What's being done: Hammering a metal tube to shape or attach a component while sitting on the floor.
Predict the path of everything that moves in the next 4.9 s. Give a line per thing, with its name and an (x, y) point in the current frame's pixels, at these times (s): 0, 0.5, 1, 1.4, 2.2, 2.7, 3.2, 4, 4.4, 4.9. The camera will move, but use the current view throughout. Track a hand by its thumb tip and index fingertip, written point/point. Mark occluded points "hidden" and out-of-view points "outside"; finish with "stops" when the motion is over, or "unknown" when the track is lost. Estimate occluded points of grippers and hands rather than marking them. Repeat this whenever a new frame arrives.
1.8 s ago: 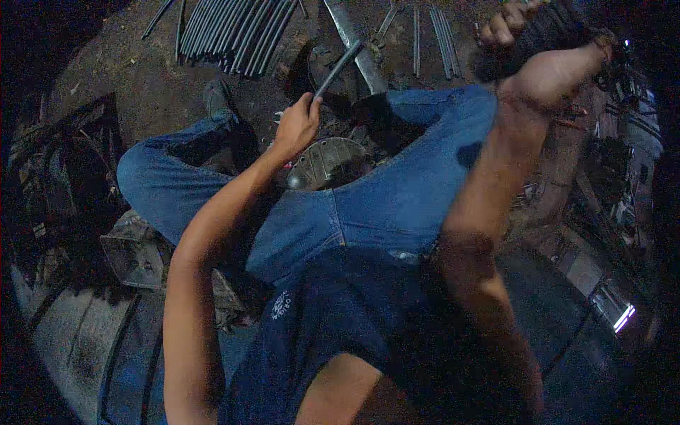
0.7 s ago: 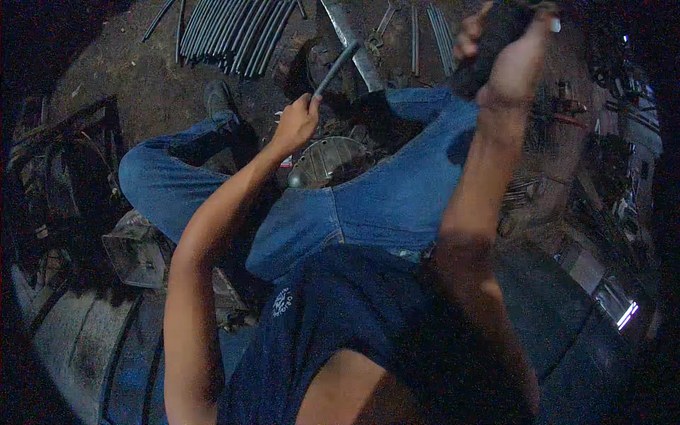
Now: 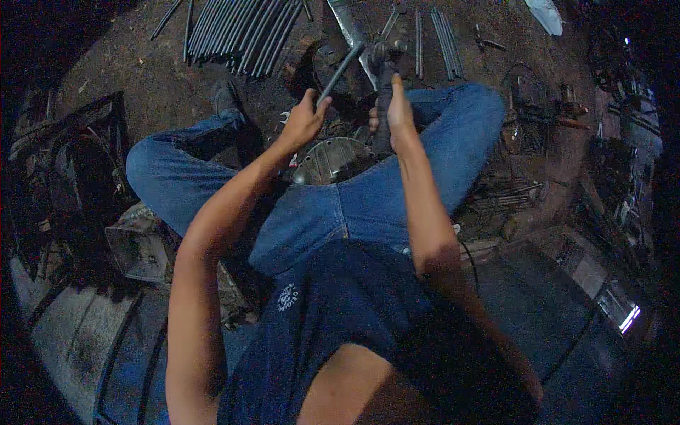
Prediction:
ball-peen hammer with black wrapped handle: (385, 88) (516, 26) (406, 60) (380, 85) (399, 67) (391, 78) (380, 73) (411, 69) (387, 66) (390, 94)
left hand: (329, 97)/(313, 96) (323, 95)/(316, 106) (325, 95)/(317, 104) (323, 95)/(313, 107) (327, 98)/(317, 108) (324, 95)/(316, 99) (324, 92)/(316, 99) (329, 100)/(317, 107) (326, 99)/(317, 113) (328, 98)/(316, 98)
right hand: (401, 72)/(377, 96) (554, 2)/outside (427, 48)/(392, 67) (395, 72)/(375, 96) (420, 60)/(391, 78) (406, 61)/(382, 87) (405, 43)/(367, 68) (427, 58)/(399, 77) (419, 44)/(383, 66) (372, 97)/(370, 108)

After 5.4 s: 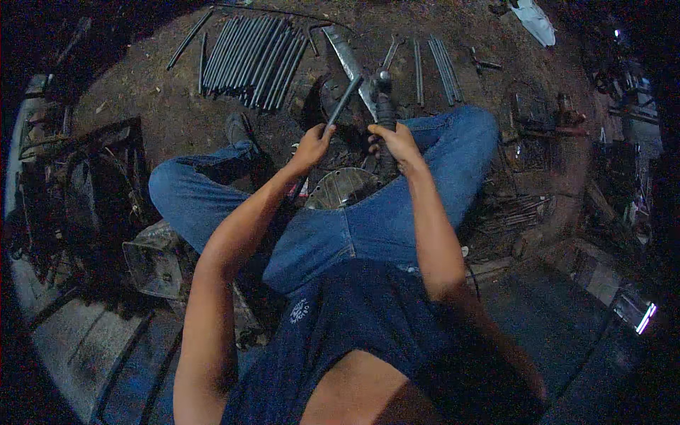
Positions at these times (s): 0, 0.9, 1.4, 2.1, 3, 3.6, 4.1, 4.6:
ball-peen hammer with black wrapped handle: (386, 115) (371, 90) (382, 115) (374, 93) (453, 60) (405, 99) (392, 104) (378, 96)
right hand: (371, 129)/(371, 131) (412, 57)/(376, 78) (390, 106)/(377, 129) (403, 59)/(374, 85) (480, 47)/(436, 57) (423, 89)/(397, 111) (405, 89)/(388, 117) (395, 74)/(364, 91)

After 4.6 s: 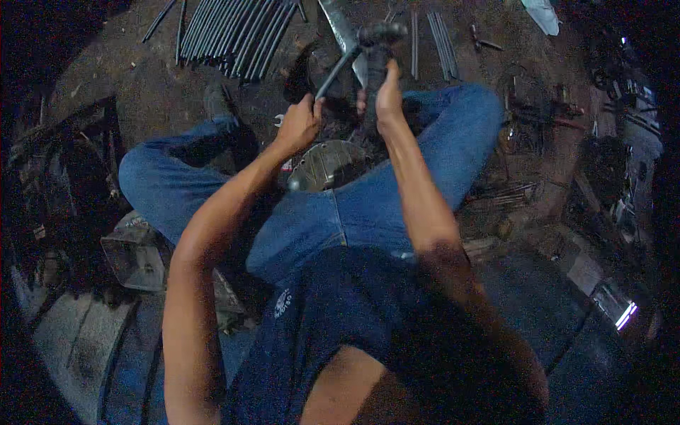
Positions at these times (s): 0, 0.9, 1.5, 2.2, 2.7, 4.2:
ball-peen hammer with black wrapped handle: (376, 72) (524, 56) (393, 86) (504, 46) (381, 88) (410, 75)
left hand: (322, 102)/(312, 110) (320, 99)/(311, 108) (324, 100)/(314, 101) (319, 98)/(313, 106) (327, 100)/(316, 100) (321, 96)/(311, 91)
right hand: (398, 50)/(360, 66) (568, 58)/(504, 43) (412, 72)/(384, 95) (562, 46)/(487, 15) (400, 76)/(372, 99) (430, 67)/(396, 86)

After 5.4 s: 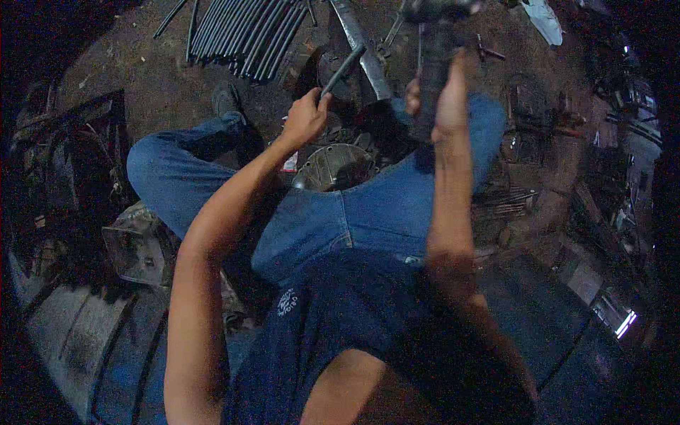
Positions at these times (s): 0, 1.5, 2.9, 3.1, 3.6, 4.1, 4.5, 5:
grey metal tube: (334, 81) (335, 83) (335, 81) (333, 80) (332, 76) (300, 1) outside outside
ball-peen hammer with black wrapped handle: (433, 64) (416, 59) (402, 97) (402, 96) (400, 90) (398, 84) (396, 78) (396, 78)
left hand: (328, 96)/(319, 94) (327, 101)/(320, 94) (330, 101)/(316, 95) (328, 97)/(317, 90) (326, 93)/(316, 87) (305, 14)/(289, 10) outside outside
right hand: (460, 53)/(418, 70) (434, 30)/(405, 50) (384, 79)/(381, 96) (385, 75)/(386, 88) (407, 36)/(394, 52) outside outside (364, 2)/outside

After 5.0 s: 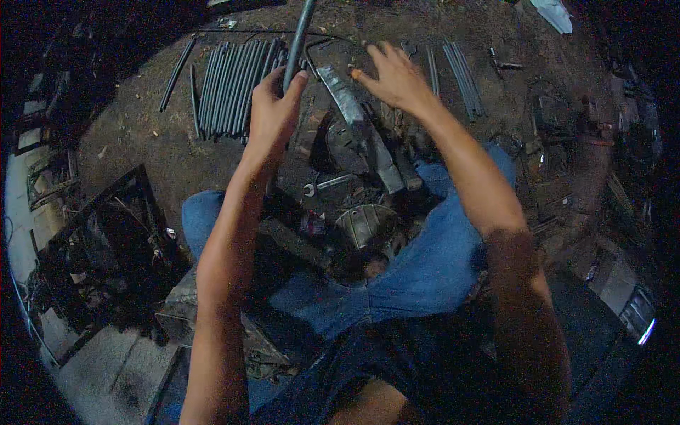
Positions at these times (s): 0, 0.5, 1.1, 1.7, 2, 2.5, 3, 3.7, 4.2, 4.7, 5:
grey metal tube: (292, 68) (299, 69) (299, 72) (309, 77) (326, 83) (360, 98) (366, 95) stops
left hand: (305, 74)/(297, 74) (315, 77)/(302, 76) (310, 78)/(301, 77) (320, 81)/(311, 82) (343, 86)/(336, 100) (372, 111)/(365, 120) (373, 111)/(366, 123) (365, 111)/(358, 104) stops
right hand: (356, 73)/(374, 45) (362, 72)/(379, 40) (357, 75)/(371, 37) (354, 49)/(365, 30) (379, 20)/(336, 38) (409, 25)/(352, 35) (371, 22)/(327, 41) (385, 16)/(336, 40) stops

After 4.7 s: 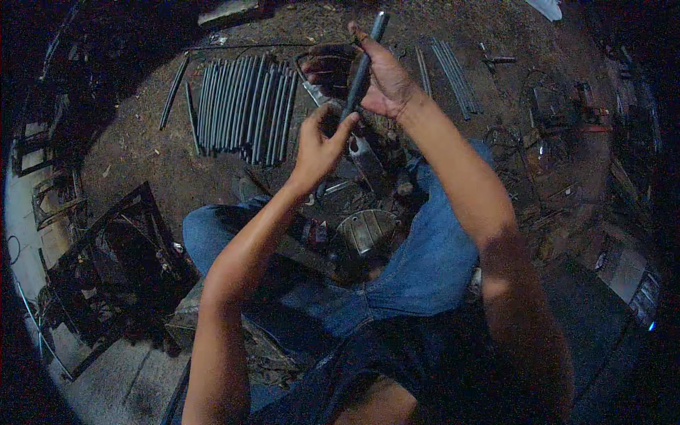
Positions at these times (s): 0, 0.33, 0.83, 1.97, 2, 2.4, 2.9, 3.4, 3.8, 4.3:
grey metal tube: (351, 104) (349, 103) (347, 102) (341, 97) (341, 97) (342, 100) (340, 100) (338, 98) (340, 97) (336, 103)
left hand: (353, 116)/(344, 117) (350, 116)/(348, 115) (348, 113)/(351, 114) (339, 105)/(337, 108) (338, 105)/(337, 107) (338, 108)/(339, 109) (340, 109)/(337, 113) (339, 107)/(340, 112) (340, 105)/(346, 110) (327, 100)/(346, 116)
right hand: (358, 25)/(312, 53) (356, 25)/(310, 54) (350, 35)/(313, 50) (347, 38)/(315, 49) (347, 38)/(317, 49) (342, 50)/(320, 60) (341, 50)/(318, 56) (339, 51)/(330, 61) (339, 54)/(320, 59) (340, 49)/(320, 54)

